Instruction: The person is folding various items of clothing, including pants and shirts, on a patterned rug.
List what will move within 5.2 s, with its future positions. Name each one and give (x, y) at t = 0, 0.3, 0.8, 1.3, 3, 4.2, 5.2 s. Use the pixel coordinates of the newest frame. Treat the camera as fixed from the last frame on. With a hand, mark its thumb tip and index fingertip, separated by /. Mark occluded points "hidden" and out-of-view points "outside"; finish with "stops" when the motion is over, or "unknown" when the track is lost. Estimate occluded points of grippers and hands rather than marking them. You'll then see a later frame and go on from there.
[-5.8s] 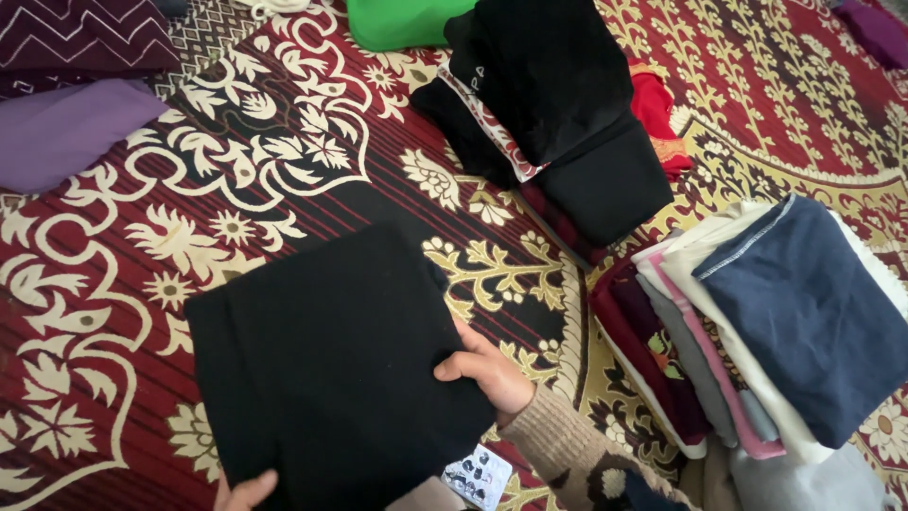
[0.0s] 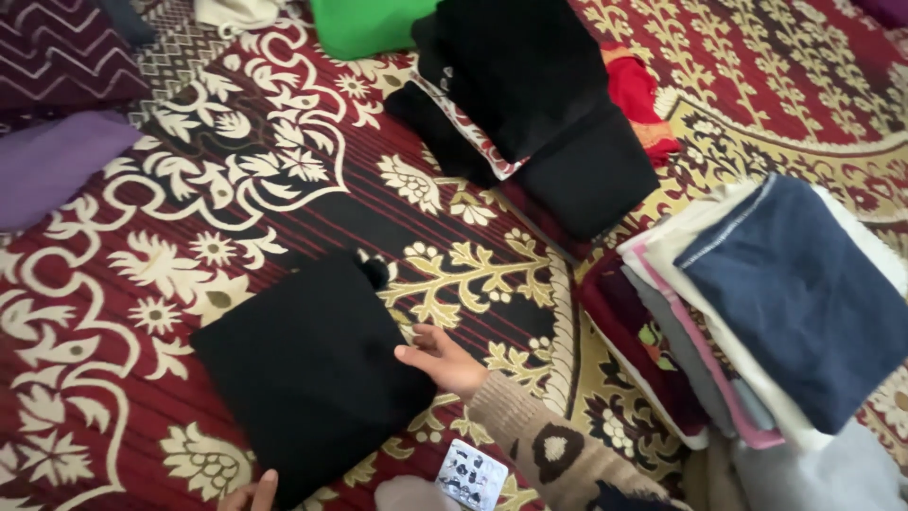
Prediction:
folded black garment: (312, 372) (320, 381) (343, 392) (383, 311) (578, 61) (504, 70) (504, 70)
purple scarf: (57, 168) (57, 168) (57, 168) (57, 168) (57, 168) (57, 168) outside
left hand: (271, 476)/(271, 500) (289, 441)/(256, 452) (258, 441)/(240, 409) (221, 455)/(260, 429) (235, 500)/(242, 462) (142, 486)/(143, 470) (121, 472)/(32, 456)
right hand: (399, 348)/(414, 326) (383, 361)/(387, 369) (409, 374)/(398, 372) (460, 325)/(439, 334) (631, 53)/(603, 32) (358, 249)/(355, 243) (55, 178)/(77, 182)

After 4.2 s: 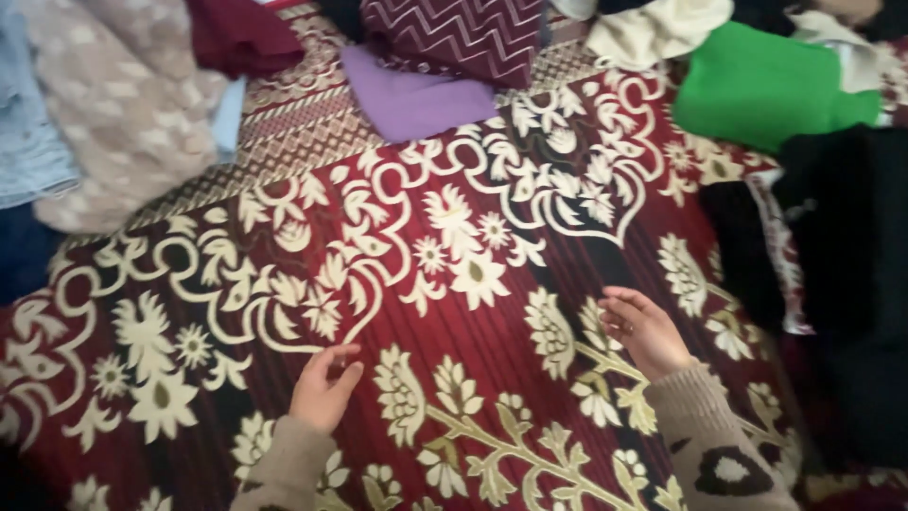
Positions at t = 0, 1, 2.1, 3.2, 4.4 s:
purple scarf: (414, 99) (403, 87) (442, 185) (498, 403) (535, 393)
left hand: (357, 365)/(359, 352) (342, 340)/(305, 288) (349, 342)/(309, 291) (417, 421)/(412, 398) (384, 458)/(387, 447)
right hand: (611, 300)/(609, 292) (438, 115)/(442, 122) (480, 271)/(490, 274) (531, 431)/(525, 420) (721, 414)/(718, 406)

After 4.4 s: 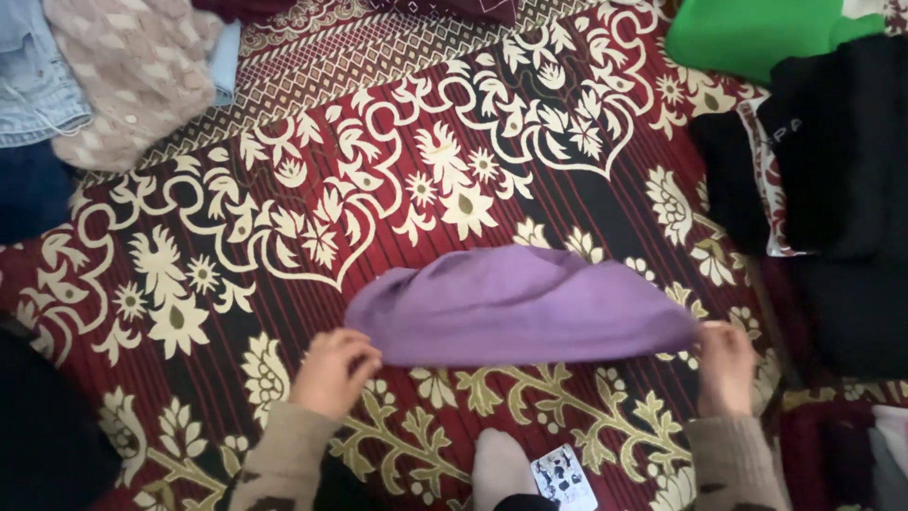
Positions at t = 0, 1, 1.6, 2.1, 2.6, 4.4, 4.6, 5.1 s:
purple scarf: (518, 308) (520, 323) (517, 321) (515, 322) (511, 322) (484, 318) (492, 324) (506, 313)
left hand: (378, 365)/(382, 358) (473, 349)/(479, 326) (483, 338)/(477, 338) (487, 357)/(483, 350) (446, 323)/(438, 322) (311, 412)/(347, 380) (471, 420)/(444, 416) (433, 372)/(455, 371)
right hand: (700, 333)/(698, 326) (504, 330)/(505, 321) (518, 348)/(529, 343) (517, 357)/(525, 349) (532, 373)/(533, 359) (664, 398)/(650, 378) (544, 464)/(538, 407) (584, 402)/(581, 409)

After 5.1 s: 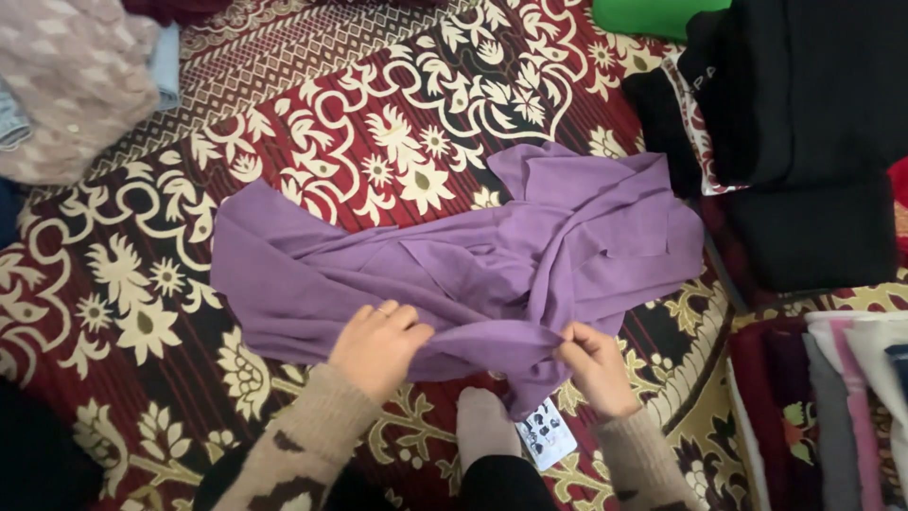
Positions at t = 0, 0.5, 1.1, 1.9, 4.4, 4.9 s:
purple scarf: (468, 277) (468, 270) (445, 269) (435, 274) hidden hidden
left hand: (406, 341)/(427, 338) (398, 309)/(420, 301) (459, 326)/(460, 322) (472, 340)/(467, 333) unknown
right hand: (549, 349)/(547, 355) (612, 226)/(613, 237) (511, 304)/(494, 285) (522, 301)/(510, 308) unknown

